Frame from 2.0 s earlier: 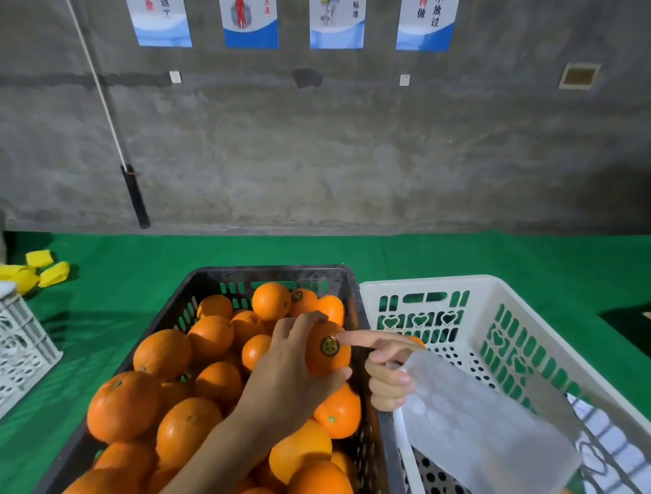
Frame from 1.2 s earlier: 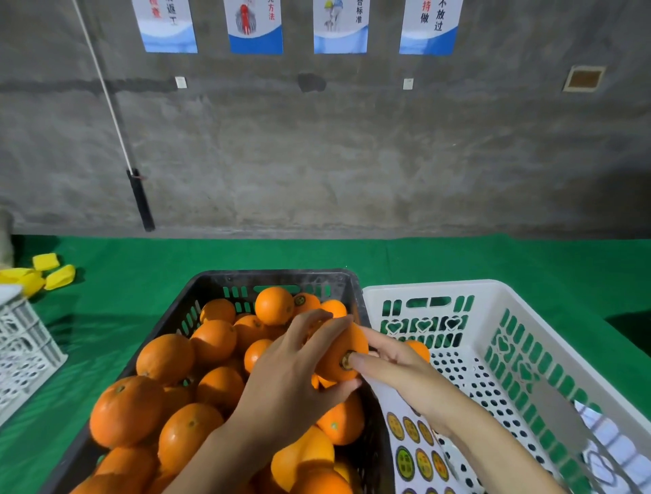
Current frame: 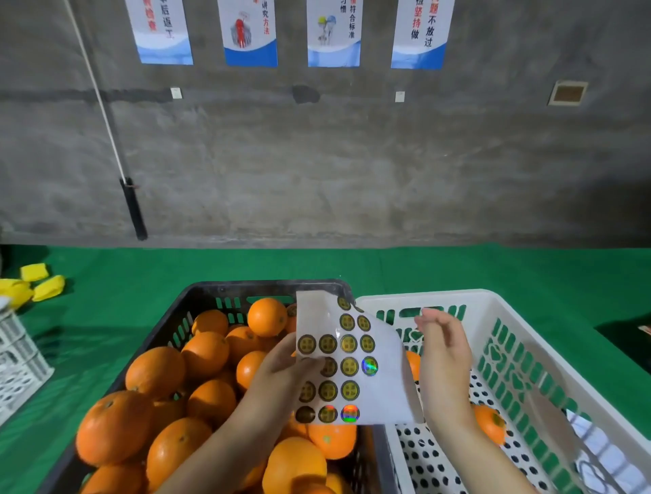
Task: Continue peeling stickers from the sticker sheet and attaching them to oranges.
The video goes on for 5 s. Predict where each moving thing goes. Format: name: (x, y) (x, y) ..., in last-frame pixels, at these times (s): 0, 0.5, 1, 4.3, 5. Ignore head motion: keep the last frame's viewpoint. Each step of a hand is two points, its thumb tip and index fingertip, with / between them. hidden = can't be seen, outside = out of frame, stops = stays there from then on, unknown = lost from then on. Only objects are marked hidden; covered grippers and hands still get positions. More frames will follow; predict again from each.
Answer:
white sticker sheet: (353, 362) (353, 383) (349, 405) (409, 444) (375, 443)
orange: (254, 370) (254, 370) (254, 370) (310, 358) (356, 340)
round gold sticker: hidden hidden hidden (316, 350) (366, 331)
left hand: (320, 361)/(327, 334) (336, 367)/(354, 351) (321, 349)/(339, 363) (318, 339)/(318, 332) (389, 410)/(389, 365)
right hand: (424, 321)/(417, 314) (338, 360)/(333, 343) (333, 367)/(330, 348) (345, 369)/(344, 323) (331, 365)/(351, 324)

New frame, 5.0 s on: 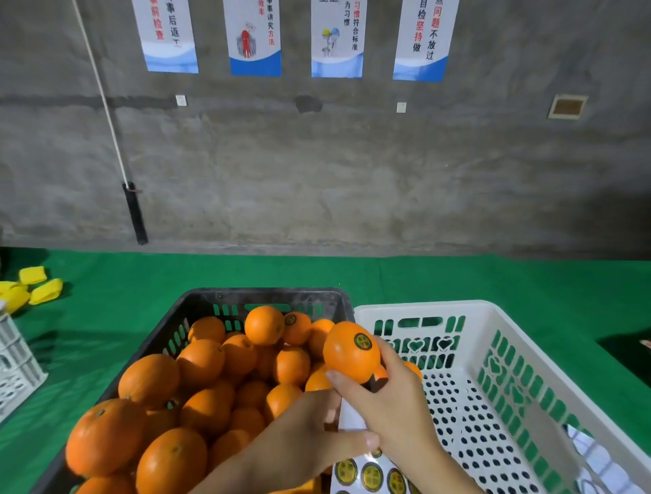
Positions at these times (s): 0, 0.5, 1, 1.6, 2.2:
white sticker sheet: (371, 458) (341, 428) (330, 392) (336, 403) (335, 406)
orange: (352, 352) (413, 369) (429, 391) stops
round gold sticker: (363, 342) (406, 370) (453, 400) hidden hidden
left hand: (386, 424)/(386, 377) (316, 386)/(319, 380) (300, 337)/(321, 351) (317, 358)/(330, 370) (315, 356)/(320, 368)
right hand: (327, 376)/(348, 334) (416, 345)/(386, 365) (353, 361)/(348, 354) (331, 387)/(331, 365) (327, 387)/(330, 389)

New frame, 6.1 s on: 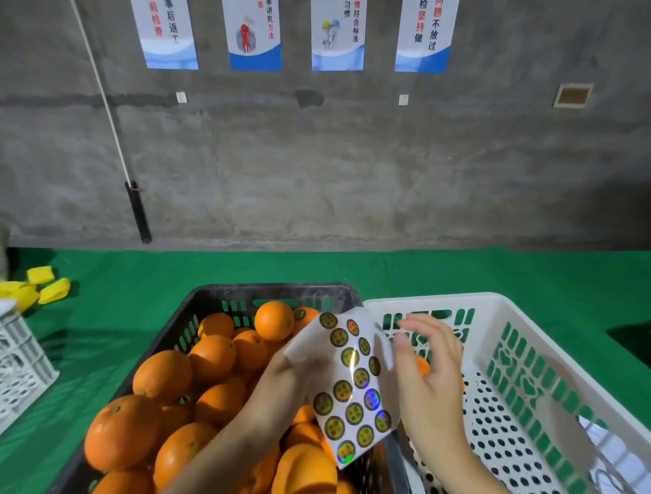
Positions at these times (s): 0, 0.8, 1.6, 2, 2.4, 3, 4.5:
white sticker sheet: (348, 382) (365, 427) (371, 425) (359, 430) (357, 431) (364, 437) (381, 456)
yellowish orange: (305, 473) (305, 473) (305, 473) (305, 473) (305, 473) (305, 473) (301, 375)
round gold sticker: (329, 320) (352, 347) (355, 356) (337, 357) (341, 359) hidden hidden
left hand: (330, 359)/(343, 333) (330, 360)/(341, 341) (347, 371)/(341, 371) (336, 361)/(331, 376) (337, 362)/(346, 362) (338, 369)/(354, 381) (326, 401)/(299, 351)
right hand: (401, 340)/(395, 325) (351, 361)/(354, 339) (360, 352)/(356, 366) (347, 370)/(344, 359) (347, 376)/(345, 348) (354, 362)/(351, 375) (352, 364)/(354, 352)

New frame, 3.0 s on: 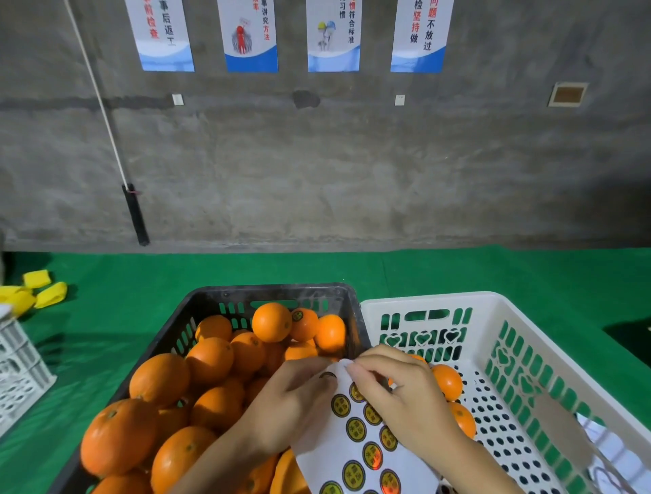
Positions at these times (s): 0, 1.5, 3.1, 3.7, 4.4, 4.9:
white sticker sheet: (361, 438) (378, 457) (380, 462) (385, 442) (353, 385) (335, 373)
yellowish orange: (291, 477) (298, 376) (341, 376) (377, 343) hidden hidden
round gold sticker: hidden hidden (361, 375) (392, 346) hidden hidden
left hand: (335, 370)/(351, 382) (324, 403)/(297, 353) (365, 403)/(329, 322) (347, 349)/(386, 412) (316, 362)/(317, 364) (289, 346)/(293, 342)
right hand: (351, 363)/(348, 376) (349, 366)/(351, 353) (336, 386)/(345, 361) (368, 344)/(377, 336) unknown

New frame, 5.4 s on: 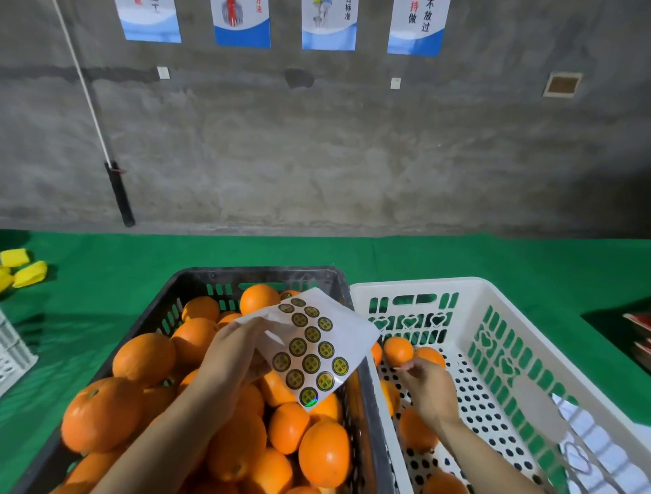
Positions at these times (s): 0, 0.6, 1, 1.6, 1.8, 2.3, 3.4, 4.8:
white sticker sheet: (310, 344) (313, 348) (310, 348) (321, 361) (326, 346) (340, 341) (328, 343) (403, 453)
round gold sticker: hidden hidden hidden hidden hidden (323, 352) hidden (334, 363)
left hand: (270, 323)/(273, 322) (270, 326)/(273, 323) (267, 326)/(271, 321) (291, 335)/(298, 333) (293, 323)/(314, 336) (317, 331)/(328, 358) (321, 334)/(336, 358) unknown
right hand: (403, 372)/(400, 381) (378, 398)/(379, 402) (389, 392)/(377, 389) (339, 350)/(336, 336) (322, 369)/(316, 339) (330, 359)/(324, 339) (337, 358)/(333, 351) (362, 360)/(340, 360)

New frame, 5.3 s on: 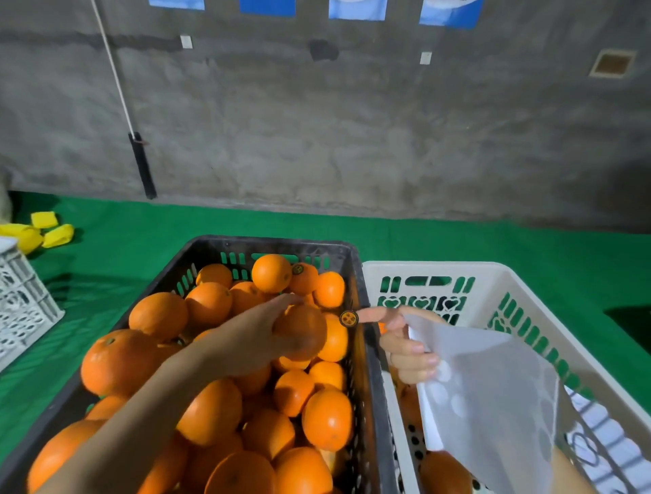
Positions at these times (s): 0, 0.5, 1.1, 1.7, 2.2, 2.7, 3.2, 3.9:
white sticker sheet: (432, 422) (463, 421) (423, 426) (381, 394) (352, 318) (343, 310) (339, 310) (290, 293)
orange: hidden (324, 317) (349, 318) (411, 309) hidden hidden hidden hidden
round gold sticker: (341, 326) (341, 320) (359, 318) hidden hidden hidden hidden hidden

